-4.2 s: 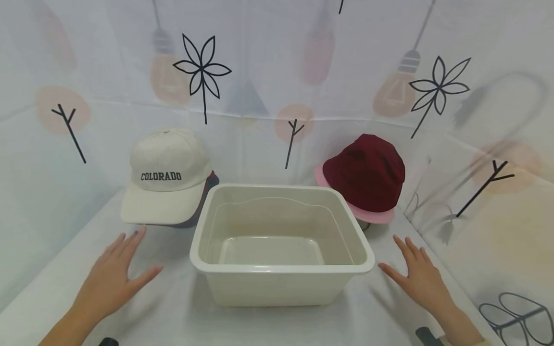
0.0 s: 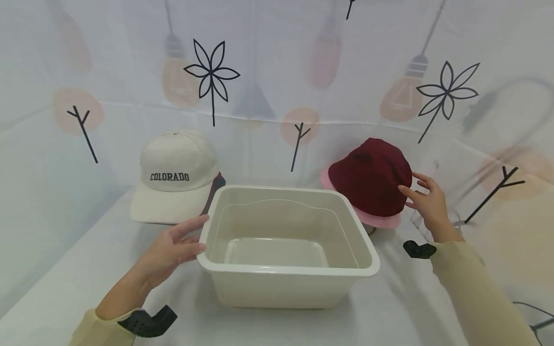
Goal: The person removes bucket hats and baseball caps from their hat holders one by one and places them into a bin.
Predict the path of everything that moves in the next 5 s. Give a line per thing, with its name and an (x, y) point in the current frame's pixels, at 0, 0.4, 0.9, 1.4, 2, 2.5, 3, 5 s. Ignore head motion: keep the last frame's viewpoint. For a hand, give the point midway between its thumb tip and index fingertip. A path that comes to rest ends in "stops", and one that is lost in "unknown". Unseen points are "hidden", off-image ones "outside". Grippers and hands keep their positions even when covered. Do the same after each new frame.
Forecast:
dark red bucket hat: (372, 177) (372, 177) (372, 177) (372, 177) (376, 172) (386, 159) (391, 153) hidden
right hand: (416, 178) (410, 177) (408, 179) (412, 178) (422, 167) (435, 156) (443, 145) unknown

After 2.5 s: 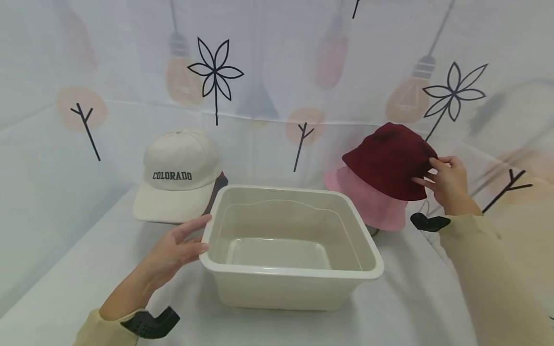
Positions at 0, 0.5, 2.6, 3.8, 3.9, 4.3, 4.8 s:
dark red bucket hat: (391, 161) (396, 155) hidden (310, 204) (305, 207) (293, 210) (281, 215)
right hand: (441, 158) (450, 147) unknown

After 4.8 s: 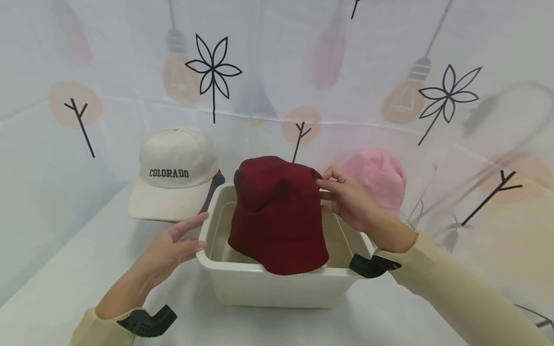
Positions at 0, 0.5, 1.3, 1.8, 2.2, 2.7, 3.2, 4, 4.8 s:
dark red bucket hat: (279, 213) (278, 214) (277, 235) (276, 242) (273, 248) (278, 247) stops
right hand: (329, 182) (322, 180) (289, 213) (288, 215) (279, 245) (287, 235) (310, 226) (353, 223) (383, 204)

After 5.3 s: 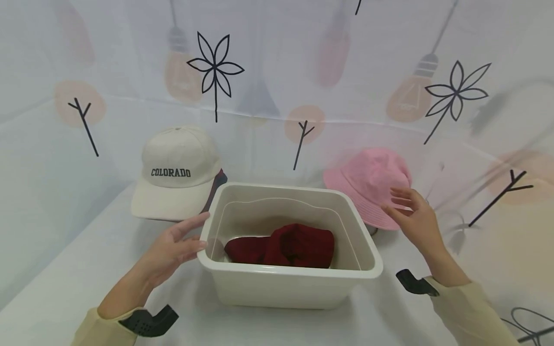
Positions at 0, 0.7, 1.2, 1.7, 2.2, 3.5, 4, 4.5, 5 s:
pink bucket hat: (370, 185) (370, 185) (370, 185) (368, 185) (369, 184) (378, 177) (388, 162) (402, 144) (404, 133)
right hand: (396, 198) (403, 189) (408, 180) (408, 176) (401, 177) (421, 160) (436, 145) (458, 127) (470, 113)

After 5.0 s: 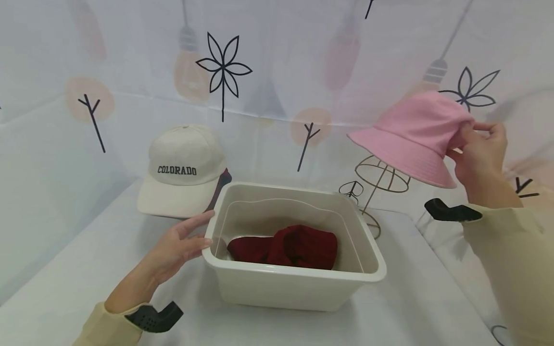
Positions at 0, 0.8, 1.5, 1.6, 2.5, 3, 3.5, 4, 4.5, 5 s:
pink bucket hat: (414, 136) (378, 154) (340, 171) (332, 179) (280, 214) (270, 228) (266, 236) (262, 247) (267, 242) (273, 241)

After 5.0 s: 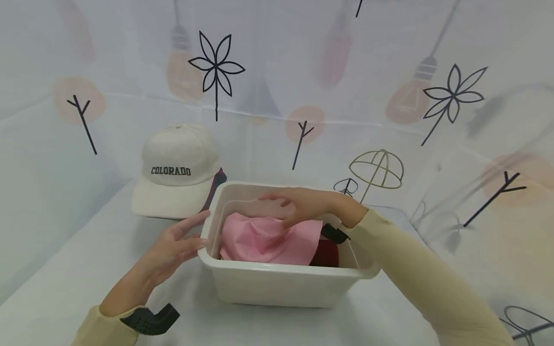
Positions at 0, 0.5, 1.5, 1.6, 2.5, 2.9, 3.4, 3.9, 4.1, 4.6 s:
right hand: (276, 214) (289, 208) (342, 231) (344, 232) (371, 220) stops

